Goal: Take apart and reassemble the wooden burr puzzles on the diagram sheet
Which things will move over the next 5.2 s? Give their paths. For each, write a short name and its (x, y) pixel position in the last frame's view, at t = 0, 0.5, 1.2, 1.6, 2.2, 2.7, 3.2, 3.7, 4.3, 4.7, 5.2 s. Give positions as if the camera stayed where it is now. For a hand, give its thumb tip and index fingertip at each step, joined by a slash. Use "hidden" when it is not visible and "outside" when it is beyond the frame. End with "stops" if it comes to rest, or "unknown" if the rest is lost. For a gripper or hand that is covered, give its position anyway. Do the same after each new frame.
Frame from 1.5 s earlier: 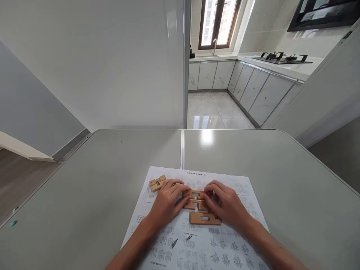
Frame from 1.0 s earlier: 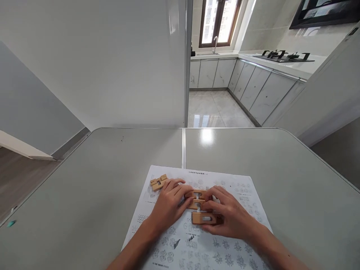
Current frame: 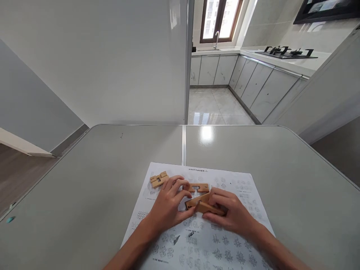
dark wooden slat with closed slot: (211, 209) (220, 183) (214, 187) (214, 189) (215, 191) (214, 192) (213, 191) (214, 192) (213, 193) (214, 192) (215, 194)
left hand: (194, 205)/(191, 200) (197, 204)/(192, 207) (197, 199)/(194, 205) (199, 201)/(196, 207) (200, 203)/(197, 210) (200, 204)/(197, 211) (200, 204)/(198, 211) stops
right hand: (204, 212)/(215, 214) (223, 177)/(219, 187) (211, 195)/(206, 174) (206, 201)/(205, 175) (208, 204)/(206, 178) (206, 203)/(205, 179) (206, 202)/(205, 178) (206, 203)/(205, 177) (205, 203)/(204, 179) (205, 202)/(206, 177) (208, 201)/(205, 181)

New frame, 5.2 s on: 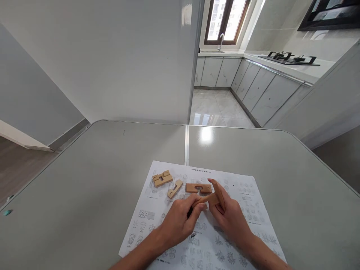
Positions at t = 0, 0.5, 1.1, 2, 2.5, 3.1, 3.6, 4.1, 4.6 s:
dark wooden slat with closed slot: (219, 195) (218, 195) (218, 195) (213, 196) (213, 198) (211, 198) (210, 196) (207, 195) (207, 195)

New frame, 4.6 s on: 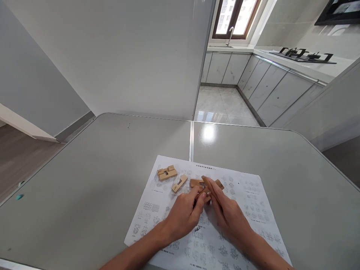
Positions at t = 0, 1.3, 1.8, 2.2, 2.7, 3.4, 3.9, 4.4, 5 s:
dark wooden slat with closed slot: (211, 190) (213, 191) (200, 176) (200, 176) (198, 175) (196, 173) (203, 180) (202, 179) (209, 183)
dark notched wooden slat: (208, 191) (206, 193) (199, 175) (199, 175) (197, 174) (195, 176) (203, 184) (202, 189) (205, 190)
dark notched wooden slat marked 3: (200, 184) (200, 184) (200, 184) (204, 189) (209, 196) (224, 186) (220, 186) (215, 185) (209, 183)
left hand: (205, 195)/(203, 206) (206, 193)/(203, 205) (194, 179)/(195, 189) (195, 179)/(196, 189) (193, 178)/(194, 189) (193, 177)/(193, 188) (202, 188)/(204, 196) (200, 187)/(207, 194) (202, 190)/(204, 198)
right hand: (213, 198)/(206, 177) (212, 198)/(209, 177) (211, 191)/(209, 178) (207, 196)/(203, 187) (218, 189)/(213, 192) (223, 182)/(215, 183) (222, 189)/(211, 183) (221, 187)/(212, 177) (217, 189)/(212, 190)

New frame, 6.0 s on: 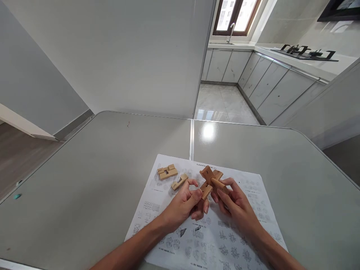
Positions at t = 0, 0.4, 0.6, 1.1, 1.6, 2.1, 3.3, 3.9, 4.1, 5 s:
dark wooden slat with closed slot: (217, 182) (218, 189) (217, 186) (229, 169) (245, 168) stops
dark notched wooden slat: (210, 187) (211, 187) (210, 185) (232, 172) (243, 166) stops
dark notched wooden slat marked 3: (210, 178) (208, 182) (207, 181) (228, 169) (243, 165) (244, 169) stops
pale notched wooden block: (166, 170) (166, 170) (166, 170) (166, 170) (166, 170) (165, 171) (161, 164) (175, 173) (176, 179) (182, 192)
pale wooden block marked 3: (179, 182) (179, 182) (179, 182) (179, 182) (179, 182) (179, 182) (188, 178) (195, 175) (194, 175) (186, 184)
left hand: (201, 187)/(198, 190) (202, 189)/(199, 195) (201, 185)/(198, 194) (200, 185)/(197, 195) (208, 202)/(201, 204) (161, 165)/(160, 170) (159, 169)/(157, 166) (171, 180)/(170, 177) (178, 187)/(175, 186) (190, 205)/(188, 175)
right hand: (219, 188)/(220, 190) (218, 191)/(218, 193) (215, 192)/(216, 195) (230, 179)/(230, 188) (243, 174)/(248, 174) (224, 179)/(219, 182) (184, 186)/(188, 168) (192, 176)/(192, 177) (194, 174)/(189, 176) (191, 183)/(185, 185)

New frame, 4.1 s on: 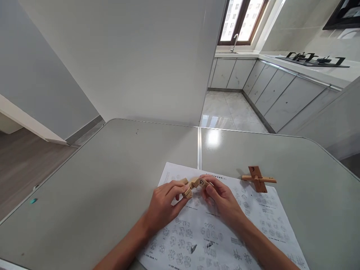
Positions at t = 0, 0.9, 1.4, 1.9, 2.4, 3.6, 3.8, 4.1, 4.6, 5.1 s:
pale notched wooden block: (186, 188) (193, 202) (191, 193) (191, 194) (192, 194) (190, 193) (170, 175) (167, 173) (174, 176) (178, 180)
pale wooden block marked 2: (194, 184) (194, 184) (194, 184) (194, 184) (194, 184) (194, 184) (194, 184) (194, 184) (190, 206) (197, 194)
pale wooden block marked 3: (206, 184) (197, 194) (194, 190) (192, 193) (193, 191) (190, 189) (170, 172) (167, 170) (174, 174) (178, 175)
left hand: (189, 196)/(186, 196) (202, 217)/(199, 184) (201, 208)/(193, 183) (200, 207)/(194, 185) (200, 207)/(195, 186) (197, 204)/(192, 184) (176, 179)/(173, 169) (174, 173)/(170, 166) (180, 179)/(177, 170) (188, 189)/(179, 170)
right hand: (206, 184)/(199, 185) (204, 194)/(196, 195) (203, 189)/(193, 183) (197, 198)/(197, 194) (198, 196)/(198, 192) (198, 193)/(197, 188) (199, 191)/(198, 188) (198, 191)/(197, 191) (188, 209)/(188, 202) (197, 196)/(193, 195)

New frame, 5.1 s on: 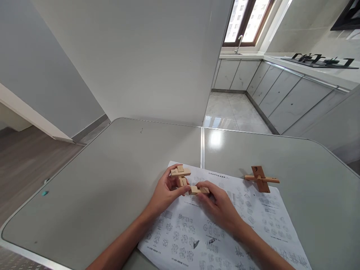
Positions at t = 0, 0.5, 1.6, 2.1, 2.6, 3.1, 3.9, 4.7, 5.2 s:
pale notched wooden block: (181, 177) (188, 184) (191, 188) (192, 192) (193, 192) (195, 196) (238, 180) (252, 189) (252, 189)
pale wooden block marked 2: (199, 191) (204, 183) (199, 189) (196, 192) (197, 190) (199, 198) (241, 181) (254, 189) (254, 189)
pale wooden block marked 3: (181, 173) (187, 179) (190, 183) (189, 187) (189, 187) (191, 195) (236, 180) (249, 189) (249, 189)
left hand: (191, 185)/(182, 168) (197, 198)/(189, 173) (199, 203)/(194, 177) (200, 208)/(196, 183) (202, 210)/(196, 181) (202, 215)/(200, 185) (194, 188)/(191, 180) (192, 184)/(192, 184) (192, 184)/(192, 186)
right hand: (199, 193)/(195, 192) (207, 184)/(203, 180) (204, 192)/(199, 188) (203, 195)/(197, 190) (206, 193)/(200, 183) (204, 191)/(201, 201) (239, 185)/(235, 184) unknown

